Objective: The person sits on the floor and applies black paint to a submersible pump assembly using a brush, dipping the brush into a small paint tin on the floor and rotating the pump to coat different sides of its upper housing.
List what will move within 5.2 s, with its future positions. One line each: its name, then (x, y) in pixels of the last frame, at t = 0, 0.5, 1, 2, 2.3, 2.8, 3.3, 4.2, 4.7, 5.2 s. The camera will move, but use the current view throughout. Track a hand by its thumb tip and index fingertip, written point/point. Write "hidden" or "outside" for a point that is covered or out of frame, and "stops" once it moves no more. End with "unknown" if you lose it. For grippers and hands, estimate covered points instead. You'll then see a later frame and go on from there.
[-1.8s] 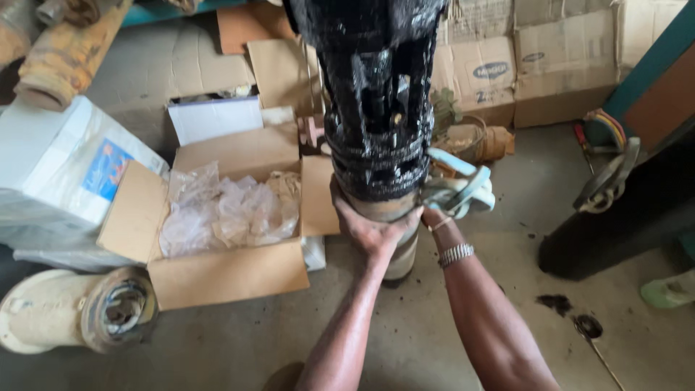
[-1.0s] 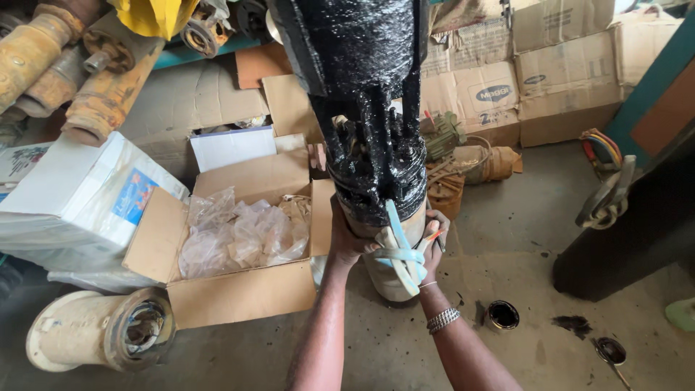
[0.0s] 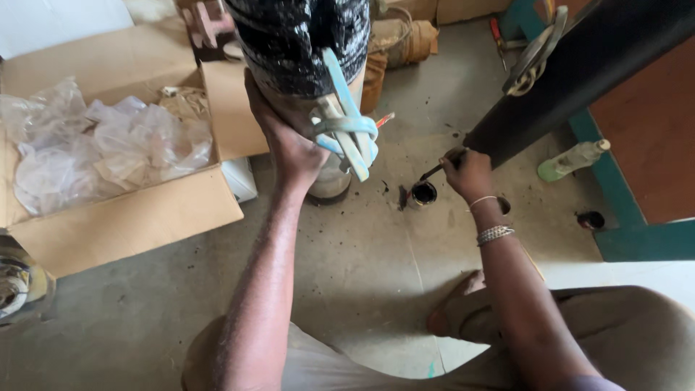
black and steel submersible pump: (304, 33) (305, 35) (304, 32) outside outside outside outside outside outside outside
thin paintbrush: (441, 166) (443, 185) (452, 180) (483, 120) (547, 53) outside outside outside outside (575, 22)
left hand: (340, 112)/(249, 76) (342, 116)/(250, 80) (339, 116)/(251, 77) (330, 113)/(255, 68) (333, 111)/(252, 68) (340, 115)/(258, 70) (345, 114)/(264, 68) (347, 116)/(270, 69) (337, 120)/(260, 78) (330, 127)/(255, 84)
right hand: (439, 156)/(445, 155) (429, 181)/(434, 177) (445, 175)/(448, 173) (519, 134)/(509, 130) (567, 69)/(568, 47) outside outside outside outside outside

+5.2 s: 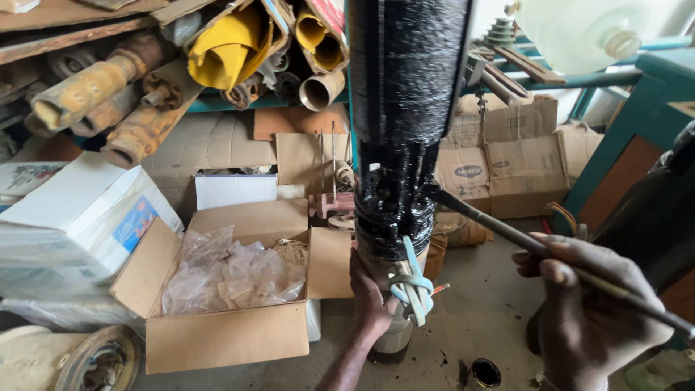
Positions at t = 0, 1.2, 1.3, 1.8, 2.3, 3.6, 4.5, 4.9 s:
black and steel submersible pump: (395, 195) (379, 211) (377, 211) (379, 205) stops
thin paintbrush: (548, 255) (466, 174) (465, 175) (437, 216) (412, 206) (492, 181) (457, 174) (456, 157)
left hand: (404, 291)/(355, 252) (389, 289)/(347, 257) (387, 289)/(346, 257) (391, 290)/(346, 256) (391, 287)/(347, 254) stops
right hand: (549, 245)/(555, 237) (454, 180)/(458, 174) (452, 180)/(458, 173) (429, 226)/(438, 214) (398, 200)/(406, 198) (500, 177)/(509, 170) (442, 181)/(450, 179) (444, 158)/(452, 158)

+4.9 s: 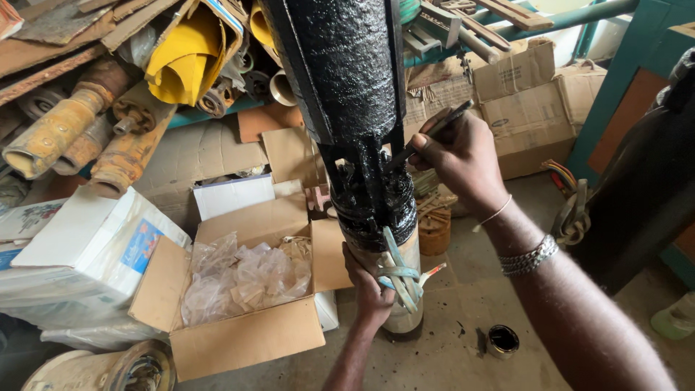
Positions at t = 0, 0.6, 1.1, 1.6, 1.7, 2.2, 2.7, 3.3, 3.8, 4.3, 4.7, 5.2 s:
black and steel submersible pump: (369, 190) (370, 189) (372, 188) (375, 184) (375, 185) (374, 191) (374, 193) (375, 195) (368, 192) (381, 194) (387, 203) (386, 202)
thin paintbrush: (428, 135) (418, 136) (451, 141) (472, 188) (469, 197) (428, 218) (434, 227) (431, 217) (433, 235) (495, 262) (520, 324) (525, 332)
left hand: (389, 271)/(345, 246) (392, 271)/(346, 245) (395, 272)/(347, 246) (401, 268)/(346, 240) (400, 258)/(345, 238) (414, 266)/(347, 236) (403, 280)/(362, 230) (420, 274)/(365, 239) (394, 282)/(371, 238) (404, 281)/(360, 253) stops
right hand: (416, 138)/(424, 135) (418, 128)/(424, 125) (450, 135)/(464, 127) (480, 174)/(474, 167) (460, 191)/(454, 188) (413, 205)/(405, 196) (428, 213)/(421, 212) (421, 205)/(409, 199) (432, 224)/(423, 226) (502, 249)/(498, 256) (507, 312)/(513, 311) (507, 323)/(510, 320)

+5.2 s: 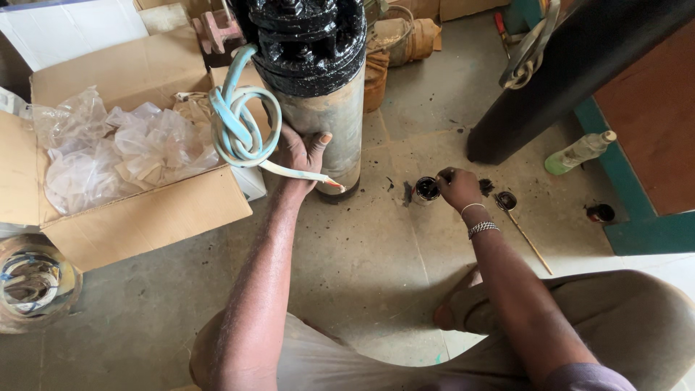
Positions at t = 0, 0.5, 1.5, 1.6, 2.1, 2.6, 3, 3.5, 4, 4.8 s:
black and steel submersible pump: (304, 27) (304, 27) (299, 20) (293, 10) (279, 5) (277, 2) outside (279, 2) outside outside
thin paintbrush: (445, 178) (451, 179) (454, 184) (459, 157) (447, 31) outside outside outside outside outside
left hand: (331, 137)/(277, 102) (330, 135)/(279, 102) (328, 135)/(276, 107) (327, 135)/(274, 108) (319, 128)/(263, 95) (320, 124)/(262, 93) (319, 124)/(264, 92) (318, 125)/(264, 92) (321, 122)/(270, 88) (322, 123)/(264, 90)
right hand: (431, 171)/(433, 169) (442, 170)/(445, 167) (482, 187)/(471, 183) (488, 163)/(479, 159) (456, 35)/(451, 5) outside outside outside outside outside

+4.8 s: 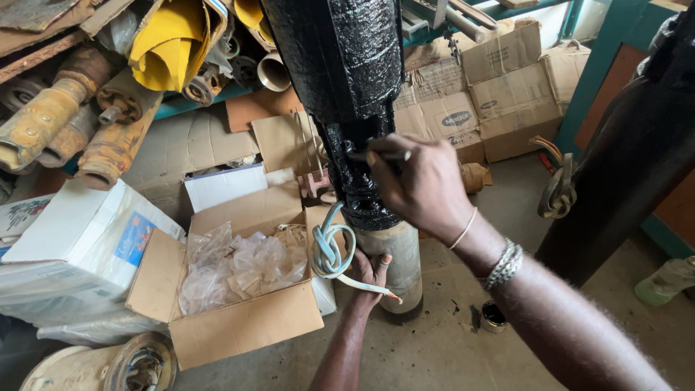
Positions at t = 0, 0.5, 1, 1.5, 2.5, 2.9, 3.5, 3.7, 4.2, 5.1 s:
black and steel submersible pump: (364, 168) (371, 166) (378, 165) (383, 165) (359, 172) (351, 177) (334, 184) (334, 188) (357, 182) (377, 191)
thin paintbrush: (378, 156) (386, 164) (404, 171) (433, 191) (487, 190) (491, 213) (410, 205) (407, 213) (424, 227) (526, 305)
left hand: (392, 252)/(348, 227) (392, 253)/(353, 226) (395, 257)/(353, 227) (398, 257)/(356, 229) (386, 259)/(346, 235) (382, 265)/(342, 238) (369, 275)/(323, 255) (380, 277)/(324, 251) (408, 262)/(357, 231) (414, 266)/(353, 236)
right hand: (372, 159)/(371, 154) (383, 161)/(382, 155) (405, 163)/(402, 162) (441, 187)/(435, 182) (489, 194)/(489, 183) (493, 235)/(486, 218) (412, 210)/(405, 197) (411, 220)/(402, 209) (420, 221)/(408, 216) (517, 296)/(521, 294)

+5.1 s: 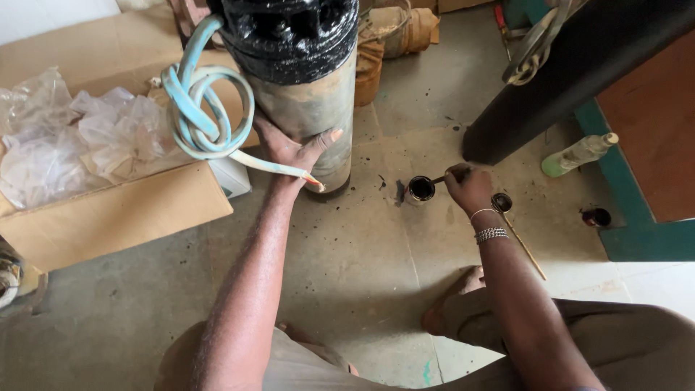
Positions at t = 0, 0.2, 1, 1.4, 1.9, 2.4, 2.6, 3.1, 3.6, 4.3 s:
black and steel submersible pump: (288, 16) (284, 15) (283, 8) (277, 3) outside outside outside outside outside outside
thin paintbrush: (447, 177) (442, 185) (450, 192) (462, 188) (487, 72) outside outside (359, 4) outside outside
left hand: (337, 135)/(254, 91) (337, 136)/(252, 91) (335, 133)/(250, 87) (331, 135)/(248, 89) (322, 134)/(247, 85) (323, 134)/(241, 83) (324, 135)/(243, 80) (326, 133)/(251, 81) (333, 130)/(251, 80) (332, 130)/(260, 81)
right hand: (442, 168)/(445, 166) (436, 181)/(436, 175) (453, 190)/(447, 182) (489, 176)/(482, 180) (529, 100)/(510, 96) outside outside outside outside outside

